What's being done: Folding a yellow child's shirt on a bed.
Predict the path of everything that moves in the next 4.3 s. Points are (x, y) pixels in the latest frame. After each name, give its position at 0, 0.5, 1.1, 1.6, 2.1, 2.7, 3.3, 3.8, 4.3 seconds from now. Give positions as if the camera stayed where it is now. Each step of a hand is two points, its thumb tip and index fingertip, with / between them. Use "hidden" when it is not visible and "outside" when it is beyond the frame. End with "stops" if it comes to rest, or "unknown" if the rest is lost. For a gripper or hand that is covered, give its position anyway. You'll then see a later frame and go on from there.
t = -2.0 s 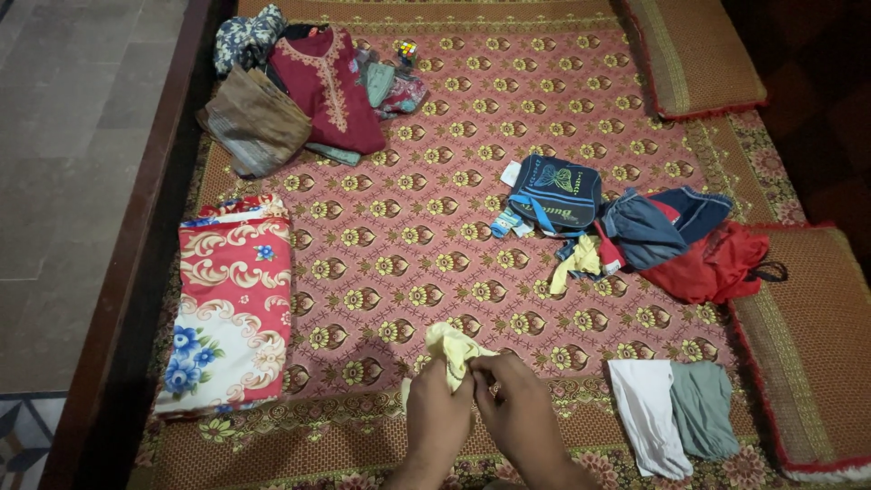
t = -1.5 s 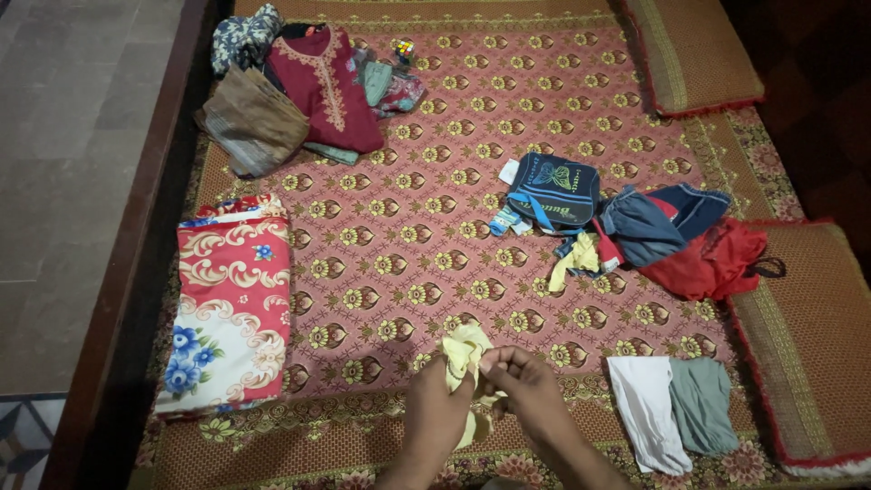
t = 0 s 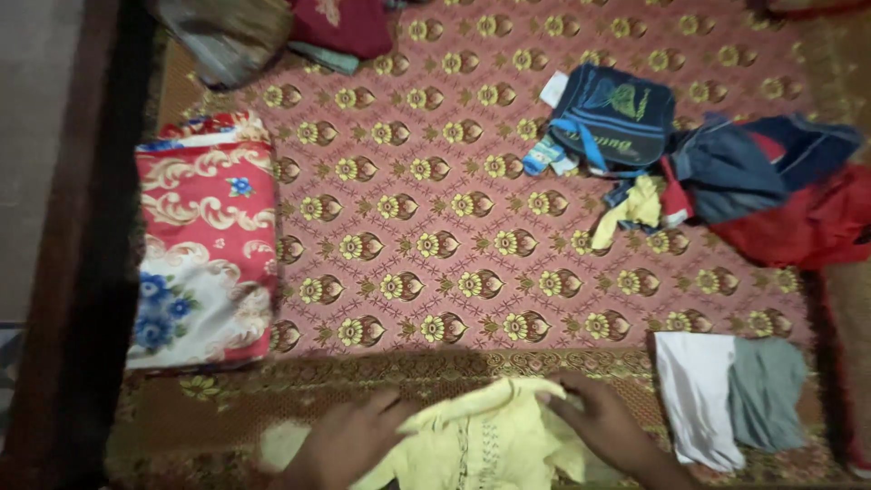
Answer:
yellow embroidered child's shirt: (479, 446) (454, 275) (457, 249) (452, 260) stops
left hand: (409, 438)/(405, 408) (381, 242)/(381, 244) (449, 331)/(443, 297) (446, 332)/(432, 316) (437, 321)/(433, 310) (430, 320)/(416, 310) (439, 335)/(429, 320) (446, 330)/(439, 319) (417, 334)/(420, 326)
right hand: (542, 401)/(544, 395) (500, 216)/(504, 206) (499, 316)/(492, 284) (486, 320)/(484, 301) (497, 314)/(499, 298) (504, 319)/(508, 302) (507, 313)/(509, 296) (512, 308)/(516, 300) (523, 315)/(528, 306)

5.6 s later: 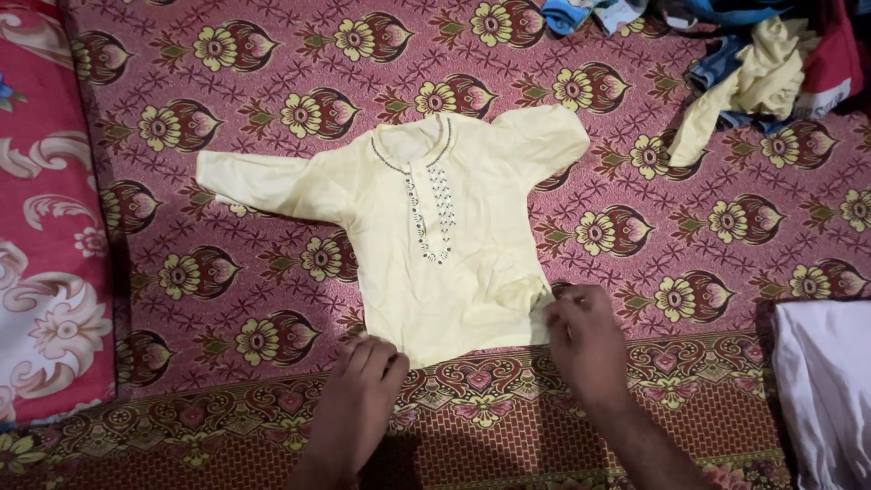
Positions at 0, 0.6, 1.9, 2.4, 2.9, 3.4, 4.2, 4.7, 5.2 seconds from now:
yellow embroidered child's shirt: (440, 238) (438, 238) (441, 244) (441, 262) (446, 251) (441, 252) (438, 249) (443, 245) (438, 254)
left hand: (392, 380)/(399, 357) (391, 375)/(396, 353) (446, 303)/(426, 225) (429, 285)/(414, 223) (515, 233)/(486, 132) (509, 234)/(485, 138) stops
right hand: (551, 317)/(553, 311) (542, 294)/(549, 298) (475, 284)/(495, 210) (573, 161)/(591, 130) (551, 141)/(560, 141) (536, 150)/(525, 133) (629, 113)/(627, 101) (645, 107)/(636, 101) (586, 148)/(593, 116)

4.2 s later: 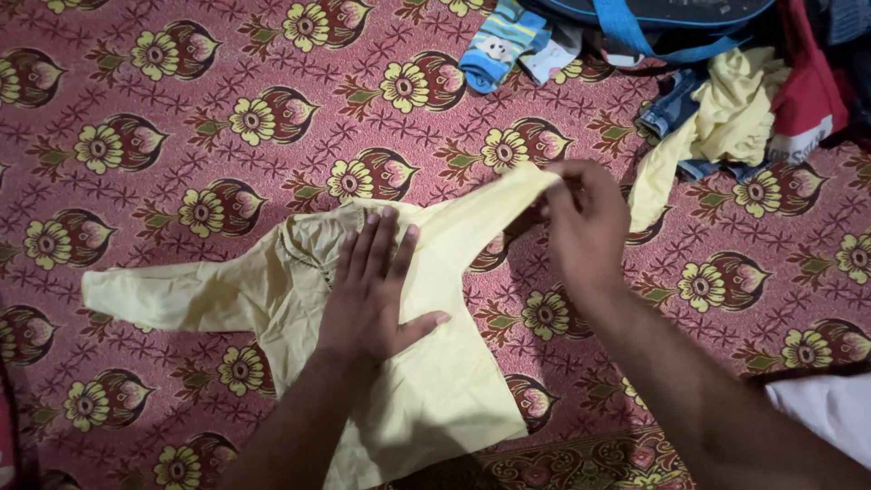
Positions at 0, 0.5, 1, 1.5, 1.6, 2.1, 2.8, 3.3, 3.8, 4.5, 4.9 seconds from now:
left hand: (448, 319)/(408, 224) (448, 318)/(411, 225) (448, 320)/(411, 228) (447, 320)/(412, 229) (446, 320)/(411, 229) (447, 321)/(412, 230) (446, 320)/(410, 229) (445, 320)/(410, 229) (441, 306)/(405, 227) (428, 248)/(424, 243) (446, 241)/(445, 234)
right hand: (557, 185)/(553, 173) (568, 183)/(559, 177) (517, 223)/(524, 187) (524, 237)/(528, 245) (526, 231)/(530, 240) (563, 177)/(566, 195) (532, 210)/(531, 218) (566, 177)/(565, 181) (513, 251)/(499, 193) (477, 249)/(480, 206) (469, 250)/(472, 232)

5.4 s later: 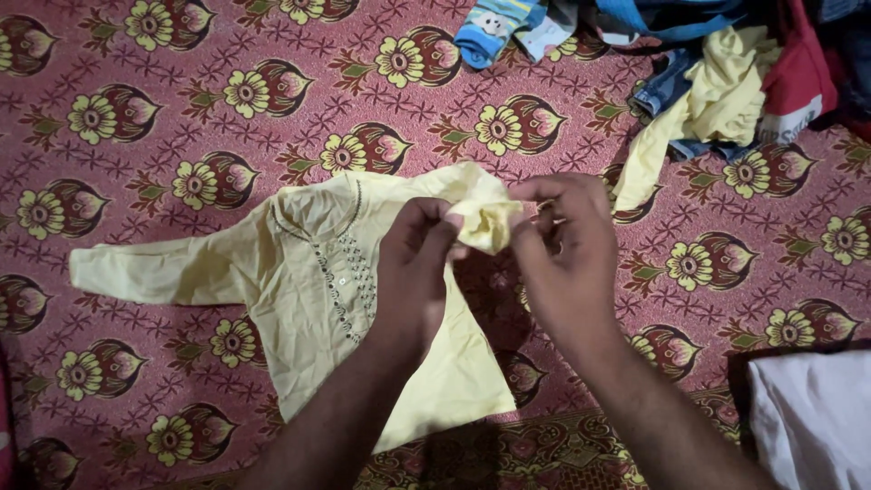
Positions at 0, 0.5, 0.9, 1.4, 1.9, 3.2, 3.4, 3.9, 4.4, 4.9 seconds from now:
yellow embroidered child's shirt: (363, 313) (358, 313) (357, 310) (361, 310) (359, 315) (355, 319) (355, 323) (355, 320) (353, 321) (351, 327)
left hand: (455, 220)/(458, 219) (481, 228)/(475, 220) (455, 275)/(432, 193) (462, 277)/(438, 195) (458, 281)/(436, 200) (457, 278)/(434, 200) (457, 280)/(434, 202) (455, 280)/(434, 200) (457, 279)/(431, 201) (432, 274)/(419, 205)
right hand: (516, 218)/(519, 194) (515, 203)/(513, 175) (616, 165)/(608, 144) (533, 155)/(560, 131) (549, 123)/(543, 135) (567, 102)/(554, 124) (564, 92)/(558, 115) (555, 124)/(567, 129) (555, 157)/(552, 139) (550, 195)/(573, 116)

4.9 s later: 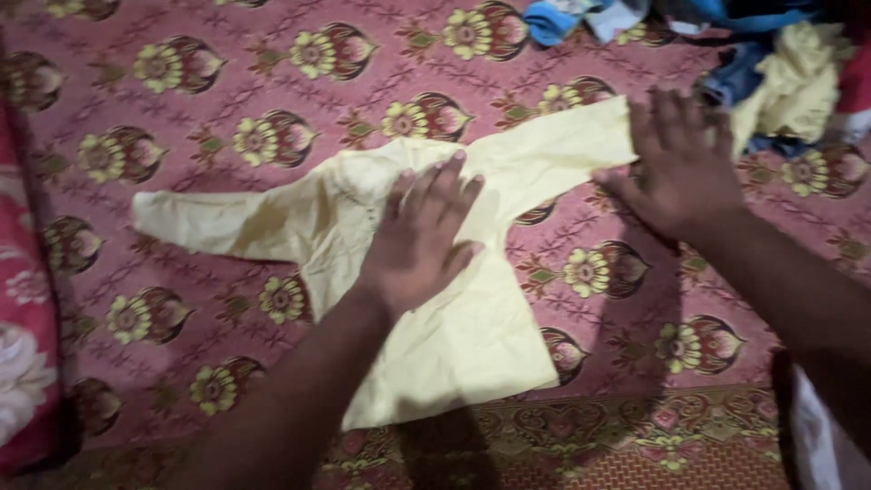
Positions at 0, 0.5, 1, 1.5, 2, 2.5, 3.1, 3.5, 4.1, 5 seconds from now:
yellow embroidered child's shirt: (408, 279) (408, 279) (411, 275) (434, 270) (449, 272) (426, 279) (441, 287) stops
left hand: (477, 245)/(473, 174) (167, 198)/(161, 203) (211, 195)/(219, 195) (232, 233)/(215, 193) (222, 228)/(219, 223) (256, 229)/(203, 198) (391, 324)/(352, 233) (452, 337)/(433, 275) (410, 400)/(361, 336) (413, 420)/(333, 347)
right hand: (605, 175)/(637, 96) (468, 220)/(462, 182) (308, 228)/(306, 174) (358, 220)/(355, 142) (368, 222)/(358, 151) (440, 199)/(442, 125) (535, 238)/(561, 136) (459, 316)/(454, 277) (539, 343)/(555, 273) (525, 391)/(568, 291)

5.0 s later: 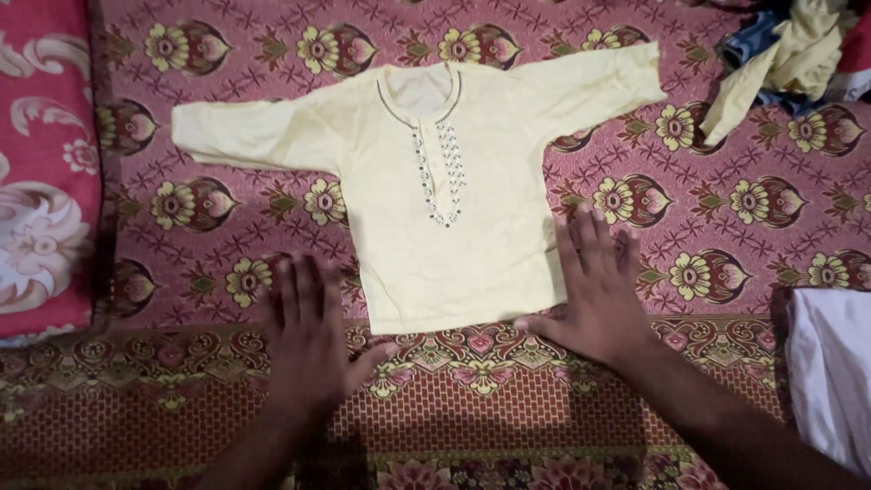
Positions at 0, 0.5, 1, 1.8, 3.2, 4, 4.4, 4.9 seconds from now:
yellow embroidered child's shirt: (442, 200) (442, 200) (442, 200) (457, 234) (453, 212) (445, 211) stops
left hand: (397, 348)/(318, 261) (250, 95)/(136, 34) (170, 269)/(55, 235) (382, 256)/(308, 238) (207, 119)/(174, 95) (206, 196)/(129, 128) (292, 288)/(266, 286) (380, 308)/(362, 310)
right hand: (515, 320)/(566, 216) (328, 309)/(273, 193) (373, 394)/(347, 299) (542, 246)/(582, 211) (551, 53)/(556, 44) (576, 143)/(608, 57) (525, 313)/(543, 260) (526, 314)/(543, 275)

